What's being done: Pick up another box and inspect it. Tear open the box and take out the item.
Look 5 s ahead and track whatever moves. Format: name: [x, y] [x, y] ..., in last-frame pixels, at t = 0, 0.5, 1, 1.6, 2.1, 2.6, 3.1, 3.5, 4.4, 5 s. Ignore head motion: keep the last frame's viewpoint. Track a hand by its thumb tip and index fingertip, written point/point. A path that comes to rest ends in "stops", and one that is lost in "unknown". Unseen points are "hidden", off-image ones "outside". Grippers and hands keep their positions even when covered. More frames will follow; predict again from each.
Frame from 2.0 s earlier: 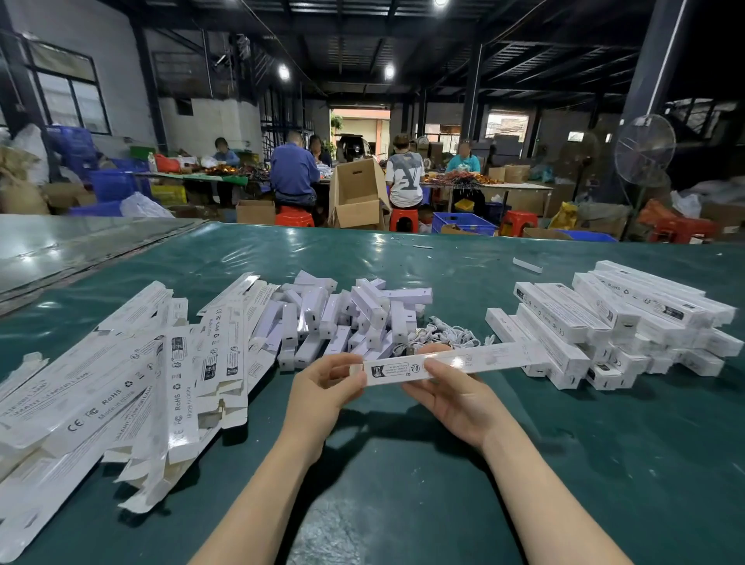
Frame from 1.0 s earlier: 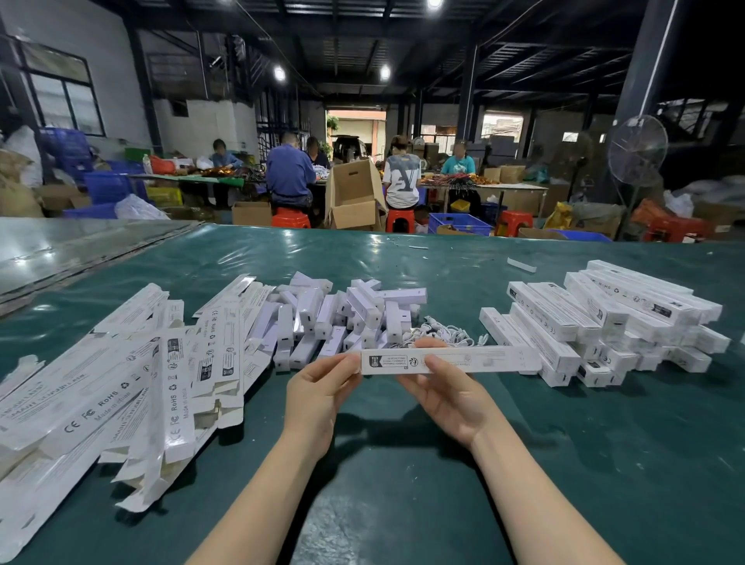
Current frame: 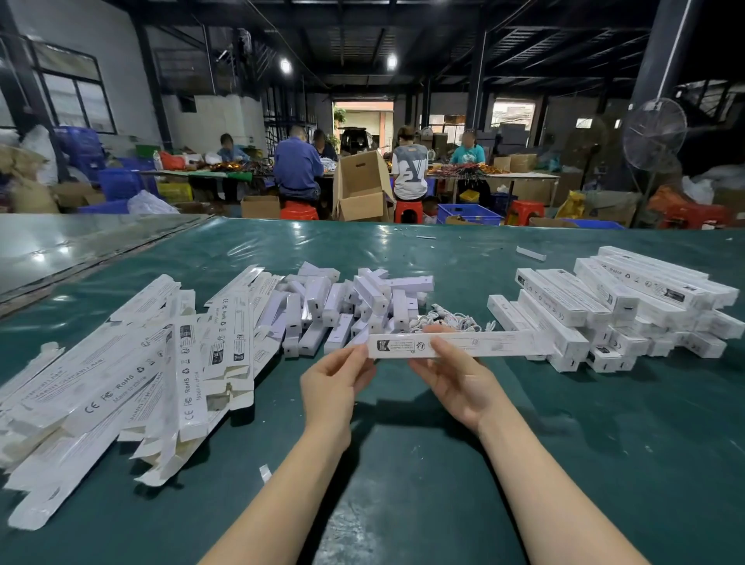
long white printed box: [454, 345] [451, 343] [447, 343] [439, 329] [421, 383] [425, 373] [427, 376] [425, 373] [362, 329] [371, 348]
pale lavender bar lamp: [293, 312] [293, 312] [293, 312] [293, 312] [296, 311] [308, 319] [316, 367] [330, 359] hidden hidden
coiled white cable: hidden hidden hidden hidden [502, 361] [502, 361] [502, 361] [502, 361] [502, 361] [459, 345]
left hand: [365, 348]/[370, 346] [359, 342]/[367, 344] [370, 345]/[365, 346] [330, 340]/[320, 314] [300, 321]/[289, 321] [261, 338]/[277, 328] [273, 355]/[291, 357] [294, 340]/[290, 344] [355, 378]/[357, 359] [345, 372]/[342, 360]
right hand: [427, 344]/[422, 332] [421, 341]/[421, 329] [414, 340]/[419, 328] [451, 342]/[448, 330] [383, 384]/[394, 359] [396, 373]/[404, 361] [388, 376]/[392, 360] [379, 367]/[381, 342] [433, 314]/[423, 334] [459, 344]/[457, 345]

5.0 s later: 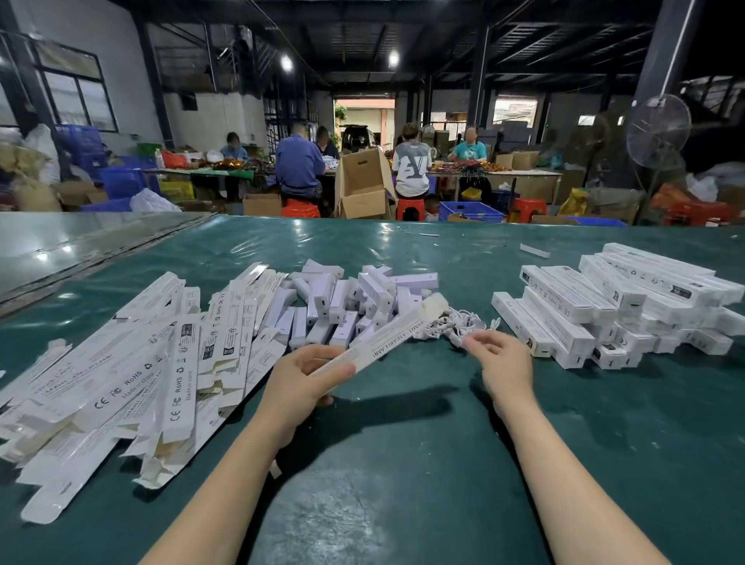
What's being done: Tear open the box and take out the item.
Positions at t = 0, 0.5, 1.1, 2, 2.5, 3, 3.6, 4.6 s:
long white printed box: [378, 344] [379, 362] [381, 371] [383, 362] [377, 361] [378, 364] [378, 364] [374, 358]
coiled white cable: [466, 340] [449, 333] [448, 351] [447, 339] hidden hidden hidden hidden
left hand: [353, 368]/[349, 356] [355, 377]/[347, 361] [362, 389]/[355, 369] [358, 379]/[353, 363] [354, 376]/[347, 363] [356, 375]/[349, 363] [350, 368]/[342, 364] [349, 363]/[343, 363]
right hand: [466, 340]/[463, 341] [439, 340]/[452, 333] [444, 367]/[441, 344] [437, 350]/[445, 339] [439, 360]/[416, 336] [432, 348]/[431, 343] [430, 349]/[427, 347] [428, 333]/[418, 330]

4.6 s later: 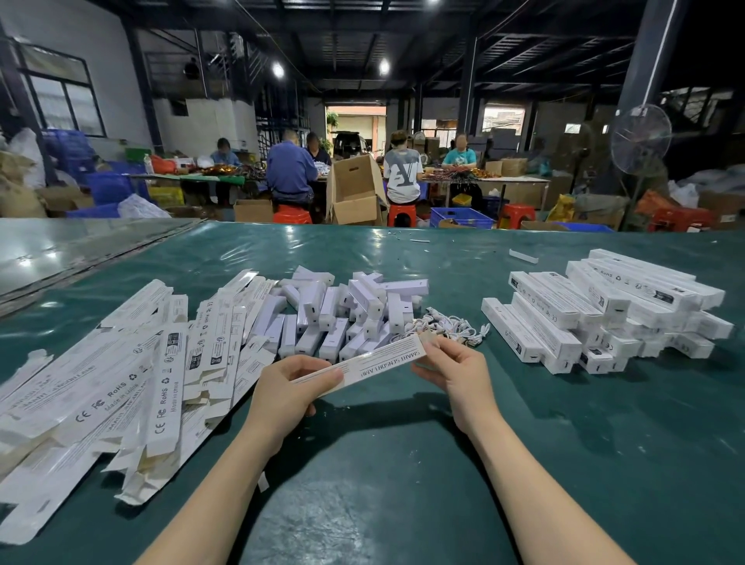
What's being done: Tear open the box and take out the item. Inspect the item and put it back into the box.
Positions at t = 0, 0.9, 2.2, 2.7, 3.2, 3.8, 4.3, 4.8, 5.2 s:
long white printed box: [364, 366] [382, 364] [509, 302] stops
long white printed box: [209, 338] [209, 338] [209, 338] [222, 336] [261, 287] [433, 323] [437, 340] [433, 346] [439, 343]
left hand: [339, 371]/[333, 371] [364, 372]/[354, 371] [325, 366]/[332, 365] [254, 375]/[241, 349] [282, 328]/[285, 308] [413, 405]/[423, 379] [370, 368]/[362, 357] [355, 376]/[358, 373] [362, 366]/[359, 363]
right hand: [418, 340]/[408, 337] [422, 338]/[415, 322] [473, 355]/[476, 338] [429, 372]/[418, 371] [404, 345]/[401, 356] [415, 359]/[403, 345] [420, 356]/[420, 347] [406, 371]/[400, 348] [412, 365]/[408, 340]

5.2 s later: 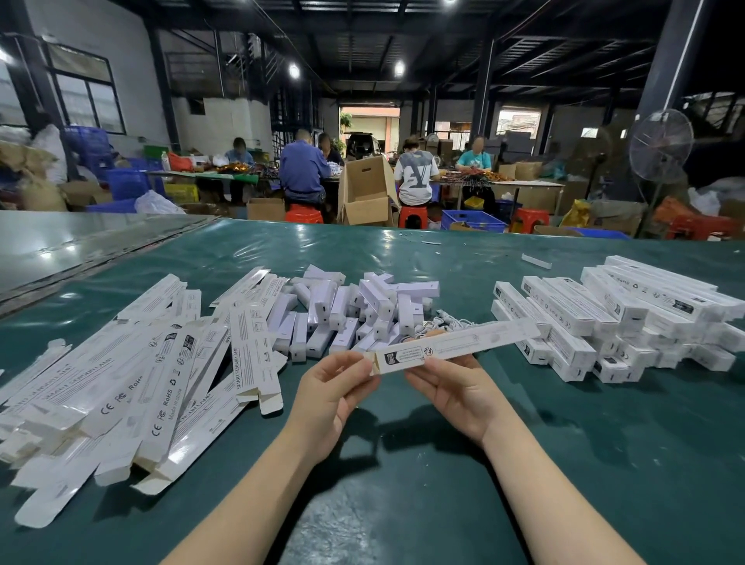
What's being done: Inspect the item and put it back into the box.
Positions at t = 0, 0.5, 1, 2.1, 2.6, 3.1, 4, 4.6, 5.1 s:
long white printed box: [449, 346] [446, 348] [444, 346] [461, 343] [446, 350] [452, 335] [384, 375] [377, 353] [356, 357]
pale lavender bar lamp: [343, 337] [343, 337] [343, 337] [343, 337] [343, 337] [343, 337] [348, 356] [400, 343] [442, 332]
left hand: [371, 367]/[368, 363] [369, 363]/[361, 372] [358, 360]/[360, 359] [427, 408]/[390, 318] [371, 357]/[362, 357] [385, 375]/[388, 394] [339, 362]/[327, 365] [368, 377]/[365, 353] [351, 380]/[340, 361]
right hand: [421, 367]/[417, 342] [415, 368]/[412, 344] [403, 368]/[411, 345] [426, 352]/[409, 335] [408, 364]/[391, 344] [412, 353]/[413, 346] [374, 370]/[372, 365] [384, 358]/[383, 339] [439, 351]/[460, 317]

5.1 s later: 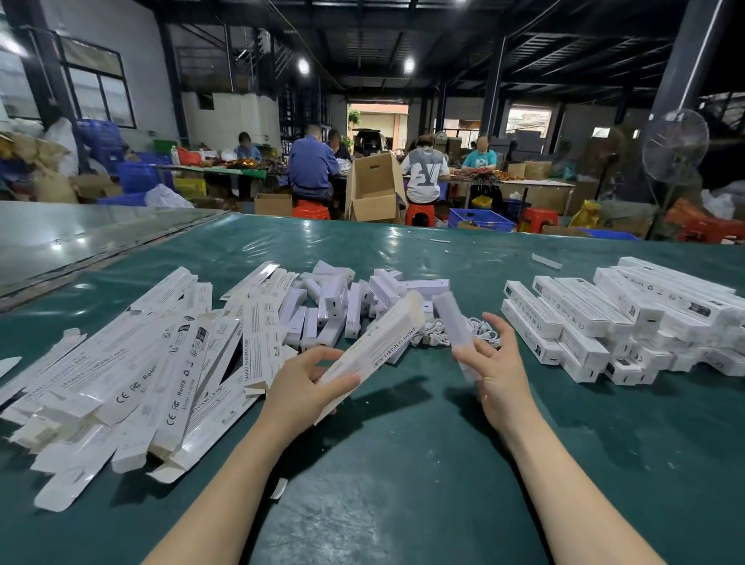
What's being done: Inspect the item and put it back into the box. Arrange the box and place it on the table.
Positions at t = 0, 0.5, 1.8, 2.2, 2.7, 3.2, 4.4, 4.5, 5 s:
long white printed box: [369, 353] [378, 361] [400, 367] [377, 377] [346, 392] [339, 409] [340, 409] [339, 408] [321, 405]
pale lavender bar lamp: [455, 330] [469, 344] [463, 342] hidden hidden hidden hidden hidden hidden
coiled white cable: hidden hidden hidden hidden [462, 350] [455, 369] [419, 375] [421, 376] [429, 388]
left hand: [362, 376]/[351, 357] [363, 381]/[361, 368] [373, 389]/[373, 355] [368, 387]/[369, 362] [376, 407]/[390, 351] [395, 415]/[424, 369] [387, 408]/[429, 408] [387, 407]/[428, 408] [371, 396]/[412, 389]
right hand: [450, 349]/[472, 316] [474, 368]/[476, 341] [469, 336]/[472, 339] [403, 384]/[396, 377] [443, 373]/[452, 356] [447, 375]/[439, 355] [424, 394]/[419, 393] [423, 393]/[422, 396] [449, 386]/[423, 372]

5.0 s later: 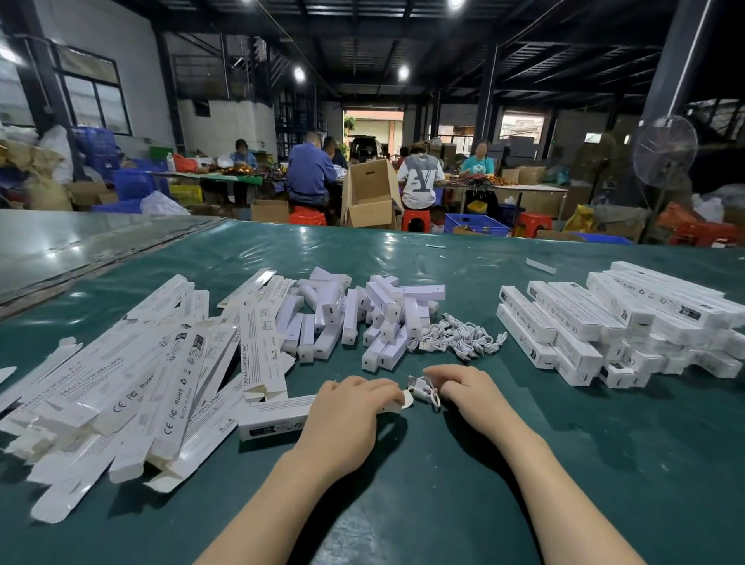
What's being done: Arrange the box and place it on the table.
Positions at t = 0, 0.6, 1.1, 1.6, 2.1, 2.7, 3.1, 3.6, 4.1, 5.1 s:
coiled white cable: [425, 393] [423, 392] [410, 391] [405, 399] [394, 400] hidden hidden hidden hidden hidden
left hand: [367, 401]/[408, 394] [369, 401]/[407, 393] [365, 401]/[408, 397] [367, 410]/[408, 410] [376, 398]/[379, 384] [382, 404]/[384, 383] [383, 402]/[385, 384] [382, 404]/[385, 384] [384, 400]/[385, 380] [364, 394]/[366, 369]
right hand: [445, 390]/[419, 377] [420, 405]/[416, 392] [408, 410]/[410, 387] [390, 413]/[397, 398] [397, 409]/[395, 398] [399, 405]/[391, 407] [397, 413]/[392, 404] [397, 405]/[391, 402] [406, 403]/[394, 387] [376, 367]/[374, 346]

